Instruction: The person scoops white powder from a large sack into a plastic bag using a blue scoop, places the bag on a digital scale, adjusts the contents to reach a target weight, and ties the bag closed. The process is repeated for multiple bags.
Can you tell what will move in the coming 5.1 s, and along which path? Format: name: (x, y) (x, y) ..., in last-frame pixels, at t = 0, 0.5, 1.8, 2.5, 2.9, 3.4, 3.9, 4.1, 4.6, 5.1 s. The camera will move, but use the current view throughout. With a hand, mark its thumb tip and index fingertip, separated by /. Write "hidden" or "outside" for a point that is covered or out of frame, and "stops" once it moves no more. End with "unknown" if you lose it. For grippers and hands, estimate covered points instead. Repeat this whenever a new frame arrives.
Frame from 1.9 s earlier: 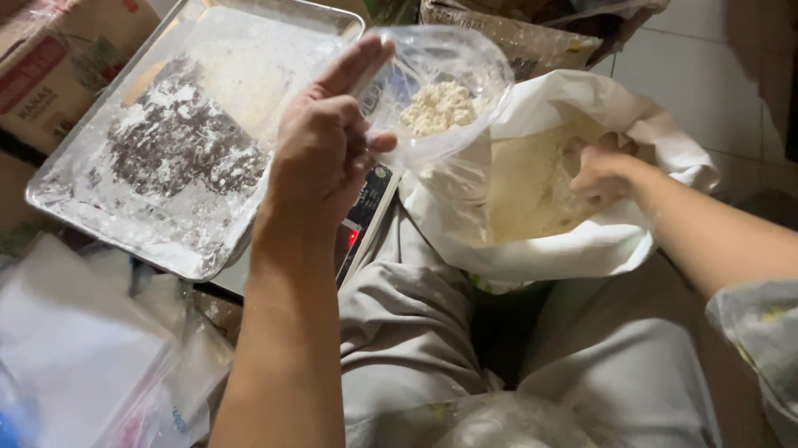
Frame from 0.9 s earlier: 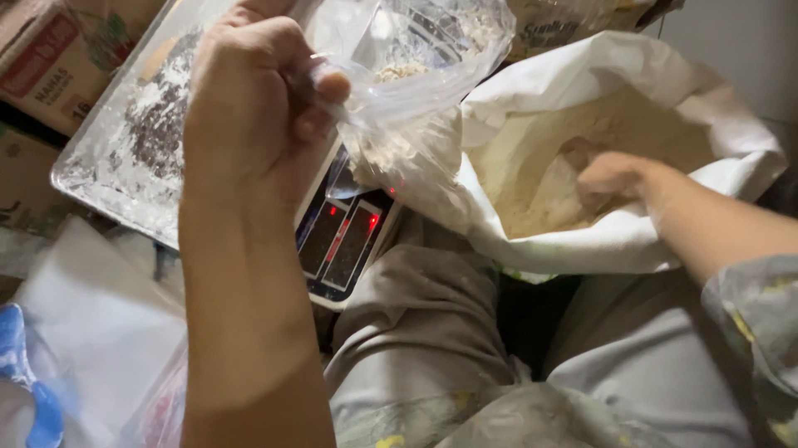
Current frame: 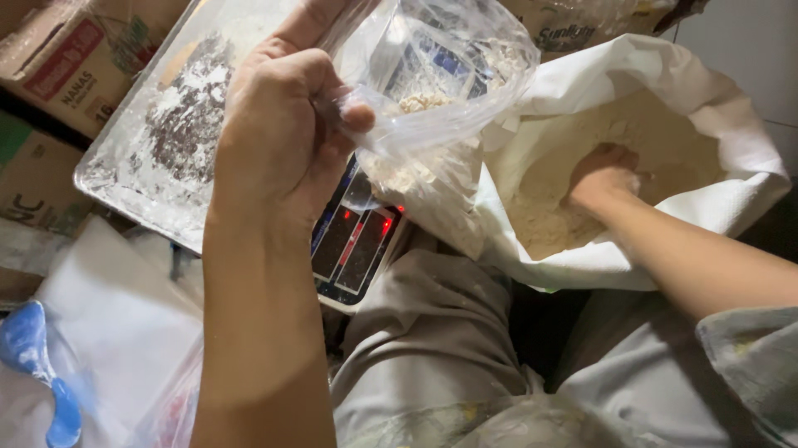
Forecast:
clear plastic bag of flour: (434, 131) (432, 133) (440, 159) (450, 196) (441, 205) (434, 205) (424, 212) (426, 219) (425, 212) (428, 201)
translucent plastic scoop: (586, 199) (545, 220) (631, 69) (516, 46) (500, 92) (475, 103) (467, 103) (477, 85) (530, 12) outside
left hand: (336, 87)/outside (339, 81)/outside (389, 57)/outside (460, 49)/(476, 5) (434, 85)/(459, 6) (404, 92)/(429, 9) (396, 100)/(415, 10) (390, 106)/(410, 11) (382, 109)/(404, 14) (388, 100)/(407, 12)
right hand: (565, 206)/(615, 143) (541, 209)/(542, 206) (719, 42)/(704, 40) (481, 55)/outside (495, 73)/(495, 13) (500, 136)/(450, 41) (494, 159)/(456, 54) (506, 123)/(470, 15) (598, 12)/outside outside

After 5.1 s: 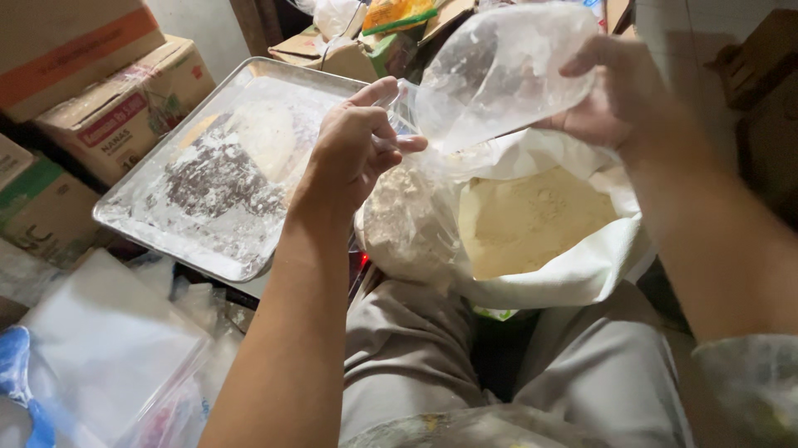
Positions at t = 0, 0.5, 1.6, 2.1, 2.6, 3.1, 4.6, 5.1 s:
clear plastic bag of flour: (409, 209) (413, 201) (419, 178) (421, 172) (419, 168) (418, 169) (424, 182) (419, 188)
translucent plastic scoop: (509, 72) (517, 113) (536, 181) (535, 192) (517, 212) (514, 209) (524, 218) (568, 129)
left hand: (382, 132)/(393, 83) (380, 137)/(387, 87) (361, 148)/(369, 95) (361, 144)/(369, 94) (360, 141)/(368, 89) (357, 144)/(364, 90) (388, 133)/(391, 82) (430, 95)/(422, 93)
right hand: (563, 75)/(517, 27) (582, 130)/(538, 90) (536, 211)/(513, 179) (544, 195)/(524, 161) (536, 211)/(514, 183) (500, 233)/(521, 186) (554, 193)/(548, 192) (615, 105)/(611, 105)

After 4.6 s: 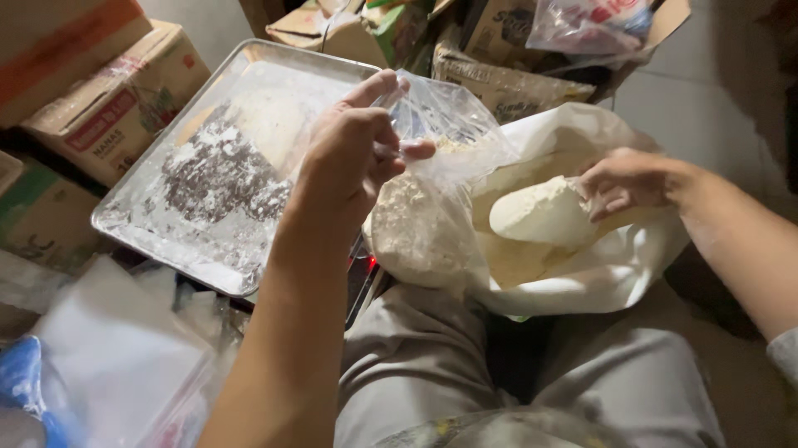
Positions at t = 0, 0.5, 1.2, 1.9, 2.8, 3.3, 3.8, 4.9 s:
clear plastic bag of flour: (430, 193) (425, 200) (436, 206) (421, 219) (407, 235) (404, 238) (401, 246) (396, 221)
translucent plastic scoop: (545, 214) (602, 122) (525, 104) (451, 133) (380, 168) (363, 171) (341, 142) (444, 77)
left hand: (387, 142)/(391, 78) (435, 93)/(426, 93) (448, 96)/(472, 74) (394, 123)/(406, 58) (337, 166)/(336, 92) (326, 170)/(325, 95) (319, 180)/(326, 100) (315, 188)/(317, 108)
right hand: (580, 188)/(572, 185) (657, 92)/(651, 90) (496, 86)/(540, 20) (469, 120)/(436, 86) (415, 197)/(355, 120) (392, 189)/(336, 87) (389, 127)/outside (523, 67)/outside

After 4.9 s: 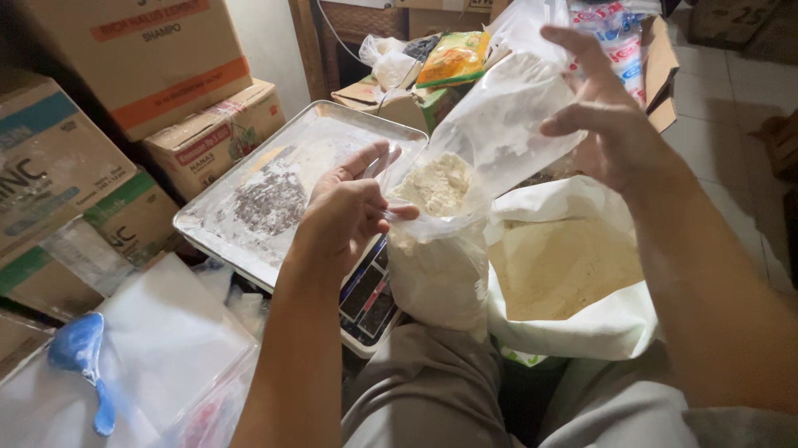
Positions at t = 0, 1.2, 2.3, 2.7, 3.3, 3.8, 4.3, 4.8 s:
clear plastic bag of flour: (436, 243) (439, 242) (444, 239) (449, 236) (459, 217) (409, 107) (289, 101) (270, 124)
translucent plastic scoop: (505, 124) (579, 162) hidden hidden (514, 281) (514, 281) hidden hidden
left hand: (379, 205)/(385, 148) (381, 204)/(389, 146) (426, 193)/(392, 188) (416, 179)/(417, 211) (394, 136)/(405, 181) outside/(325, 5) outside/(217, 15) (158, 39)/(199, 80)
right hand: (552, 131)/(544, 30) (629, 164)/(617, 123) (498, 186)/(489, 203) (505, 178)/(484, 186) (546, 126)/(524, 127) outside outside (327, 13)/(327, 33)

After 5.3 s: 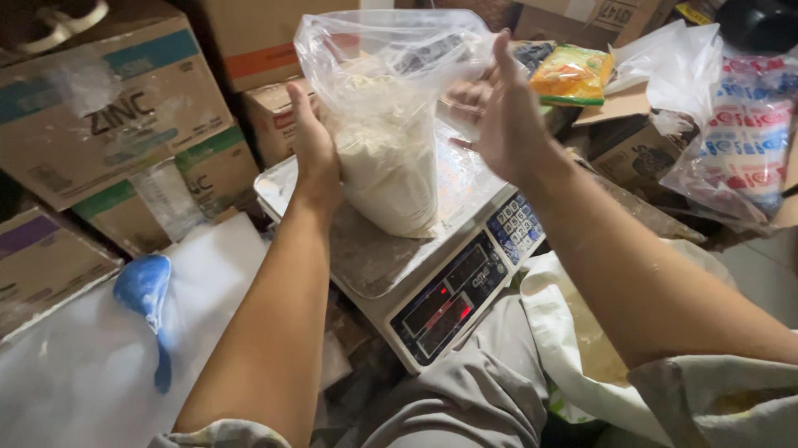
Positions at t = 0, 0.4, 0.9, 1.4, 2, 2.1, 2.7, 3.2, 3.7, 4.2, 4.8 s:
clear plastic bag of flour: (387, 131) (406, 130) (406, 133) (402, 136) stops
blue plastic spoon: (150, 309) (150, 309) (150, 309) (150, 309) (150, 309) (150, 309) (150, 341) (131, 299) (191, 230) (322, 89) (477, 65)
left hand: (291, 88)/(346, 78) (322, 97)/(364, 93) (321, 98)/(366, 88) (304, 104)/(348, 96) (297, 126)/(321, 122) (294, 135)/(306, 132) (188, 271)/(155, 251) (164, 325)/(88, 308) (209, 263)/(167, 251) (332, 136)/(322, 113) (409, 86)/(391, 71)
right hand: (498, 42)/(467, 68) (450, 123)/(416, 125) (476, 120)/(448, 135) (533, 130)/(495, 142) (500, 157)/(467, 168) (475, 171)/(450, 183) (293, 244)/(276, 241) (198, 305)/(185, 303) (249, 286)/(245, 279) (351, 168)/(335, 161) (531, 86)/(526, 98)

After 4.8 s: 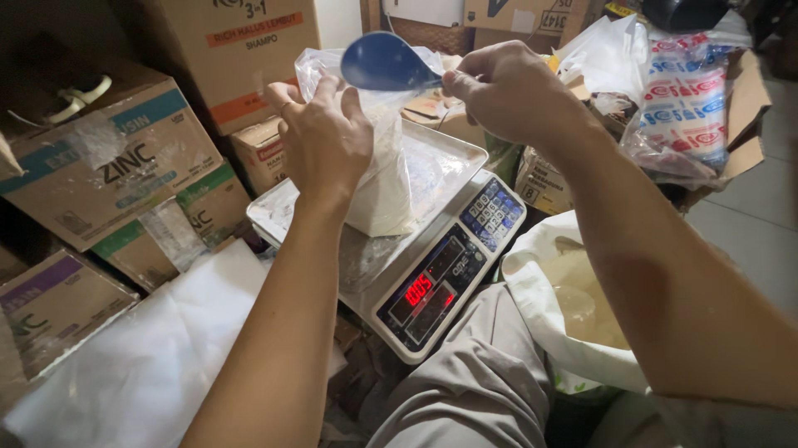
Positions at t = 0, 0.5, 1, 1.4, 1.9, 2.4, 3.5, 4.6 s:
blue plastic spoon: (399, 68) (391, 102) (396, 102) (424, 104) (445, 112) (516, 157) (650, 262) (390, 233)
left hand: (351, 96)/(336, 87) (341, 124)/(333, 110) (309, 103)/(301, 98) (304, 155)/(306, 155) (324, 173)/(327, 170) (445, 188)/(422, 176) (670, 280)/(667, 303) (356, 265)/(358, 278)
right hand: (447, 79)/(450, 90) (419, 95)/(434, 98) (434, 92)/(435, 109) (473, 97)/(474, 117) (492, 109)/(490, 134) (565, 165)/(556, 185) (678, 291)/(658, 308) (394, 268)/(386, 264)

